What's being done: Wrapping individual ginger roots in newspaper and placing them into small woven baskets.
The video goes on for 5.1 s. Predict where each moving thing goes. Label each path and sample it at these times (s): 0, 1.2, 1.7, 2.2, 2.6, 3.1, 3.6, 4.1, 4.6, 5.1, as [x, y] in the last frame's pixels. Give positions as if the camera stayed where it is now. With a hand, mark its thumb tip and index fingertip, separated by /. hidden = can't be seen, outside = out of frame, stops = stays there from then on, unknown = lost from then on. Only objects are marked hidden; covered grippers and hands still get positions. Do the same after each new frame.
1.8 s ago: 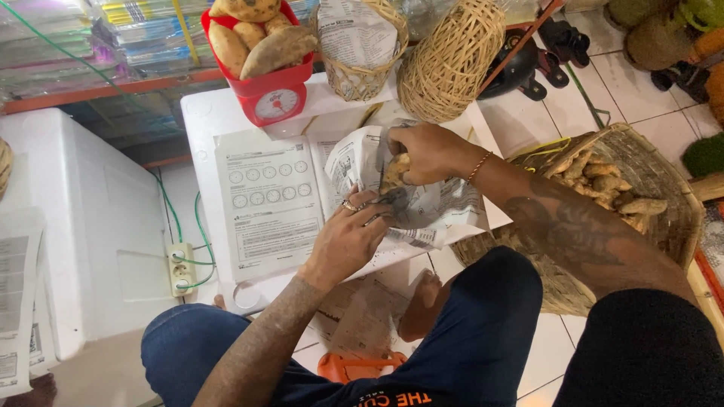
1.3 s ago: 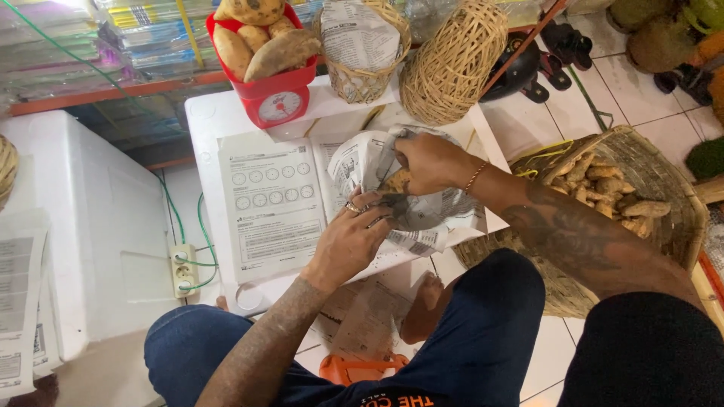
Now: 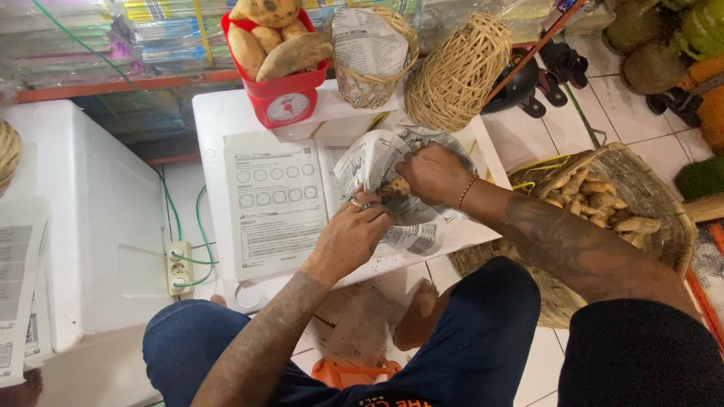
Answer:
long greyish-brown tuber: [294, 55] [294, 55] [283, 64] [282, 61] [281, 58] [332, 63] [423, 182] [406, 207] [417, 211] [419, 209]
left hand: [387, 224]/[382, 224] [385, 223]/[389, 221] [383, 221]/[390, 219] [384, 223]/[392, 220] [386, 222]/[392, 218] [391, 219]/[393, 217] [397, 224]/[399, 223] [398, 223]/[400, 223] [397, 223]/[399, 222] [395, 224]/[392, 221]
right hand: [414, 181]/[407, 174] [341, 53]/[313, 28] [307, 69]/[281, 47] [307, 70]/[280, 41] [315, 72]/[282, 39] [348, 89]/[347, 52] [424, 191]/[427, 182] [414, 211]/[416, 207] [430, 212]/[431, 207] [416, 177]/[425, 173]

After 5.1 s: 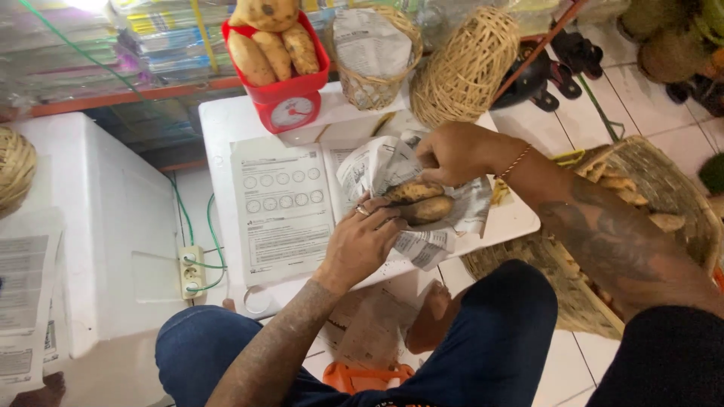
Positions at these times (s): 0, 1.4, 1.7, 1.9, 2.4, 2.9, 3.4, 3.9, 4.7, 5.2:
plump tuber with dark spots: [266, 11] [261, 3] [308, 42] [344, 71] [432, 171] [407, 191] [410, 183] [415, 186] [395, 188] [396, 194]
right hand: [424, 178]/[434, 174] [282, 34]/outside unknown

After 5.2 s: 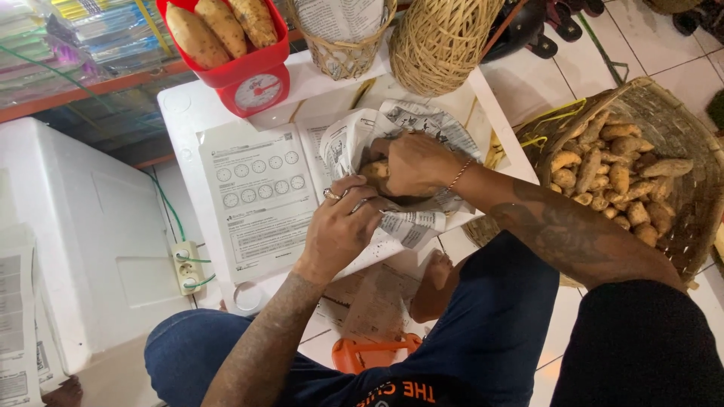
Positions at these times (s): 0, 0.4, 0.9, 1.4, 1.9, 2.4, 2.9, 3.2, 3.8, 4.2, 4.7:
left hand: [383, 207]/[382, 207] [381, 208]/[381, 208] [386, 209]/[385, 208] [382, 210]/[382, 208] [382, 210]/[382, 208] [382, 210]/[381, 209] [383, 210]/[382, 209] [384, 210]/[383, 209] [384, 209]/[383, 209] [389, 219]/[379, 210] [391, 222]/[382, 208]
right hand: [391, 179]/[404, 179] [391, 172]/[401, 161] [382, 180]/[406, 162] [391, 174]/[398, 173] [381, 174]/[404, 170] [390, 181]/[404, 171] [376, 179]/[395, 163] [386, 173]/[398, 166] [400, 156]/[400, 154] [385, 145]/[405, 137] [253, 14]/[249, 14]

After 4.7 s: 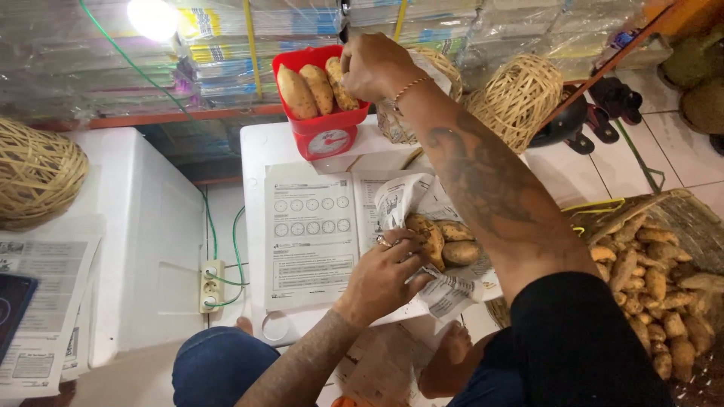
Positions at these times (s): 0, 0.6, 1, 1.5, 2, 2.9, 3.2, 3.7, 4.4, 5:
long pale orange tuber: [296, 93] [296, 93] [296, 93] [296, 93] [302, 97] [303, 77] [334, 61] [462, 151] [450, 218] [445, 211]
right hand: [351, 83]/[347, 82] [325, 88]/[330, 63] [307, 75]/[315, 79] [296, 65]/[296, 66] [278, 87]/[285, 62] [290, 65]/[298, 40] [342, 32]/[348, 22] [476, 128]/[476, 99] [456, 234]/[464, 212] [453, 226]/[458, 204]

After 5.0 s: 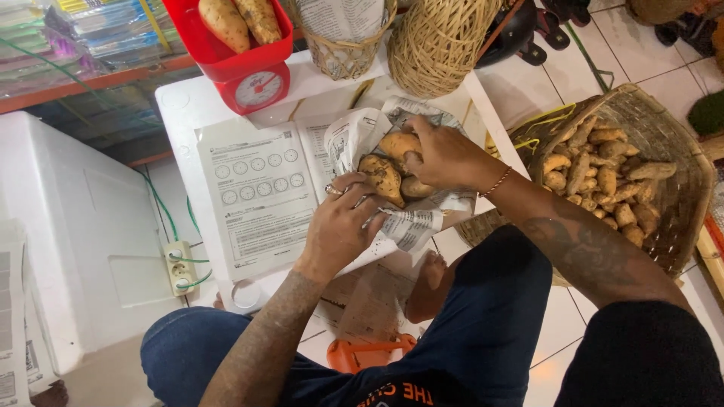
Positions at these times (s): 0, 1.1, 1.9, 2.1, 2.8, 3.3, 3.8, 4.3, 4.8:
tapered yellow-orange tuber: [224, 23] [224, 23] [224, 23] [216, 18] outside [287, 35] [402, 77] [430, 162] [406, 162]
right hand: [408, 160]/[411, 136] [421, 162]/[411, 140] [212, 28]/[217, 3] [216, 34]/outside [191, 18]/outside unknown

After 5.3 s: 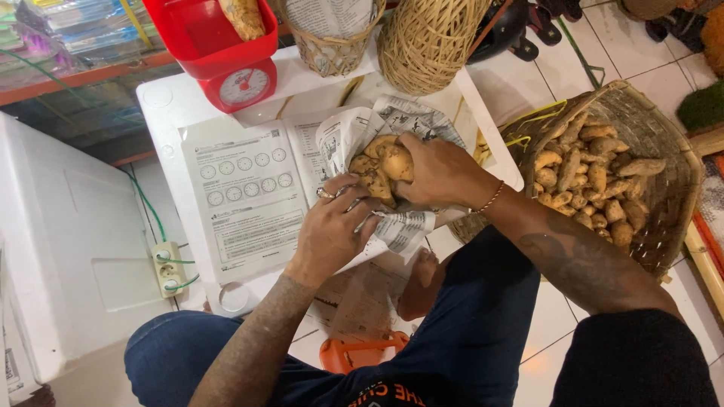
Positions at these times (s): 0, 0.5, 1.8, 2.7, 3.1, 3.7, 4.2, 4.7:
tapered yellow-orange tuber: [397, 165] [374, 162] [366, 153] hidden hidden [368, 149] stops
rough mottled yellow tuber: [243, 17] [243, 17] [243, 17] outside outside outside [352, 72] [401, 154]
right hand: [393, 184]/[401, 145] [400, 166]/[371, 141] [383, 151]/[365, 129] [231, 28]/outside [230, 31]/outside outside [346, 102]/[346, 51] [394, 175]/[406, 136]

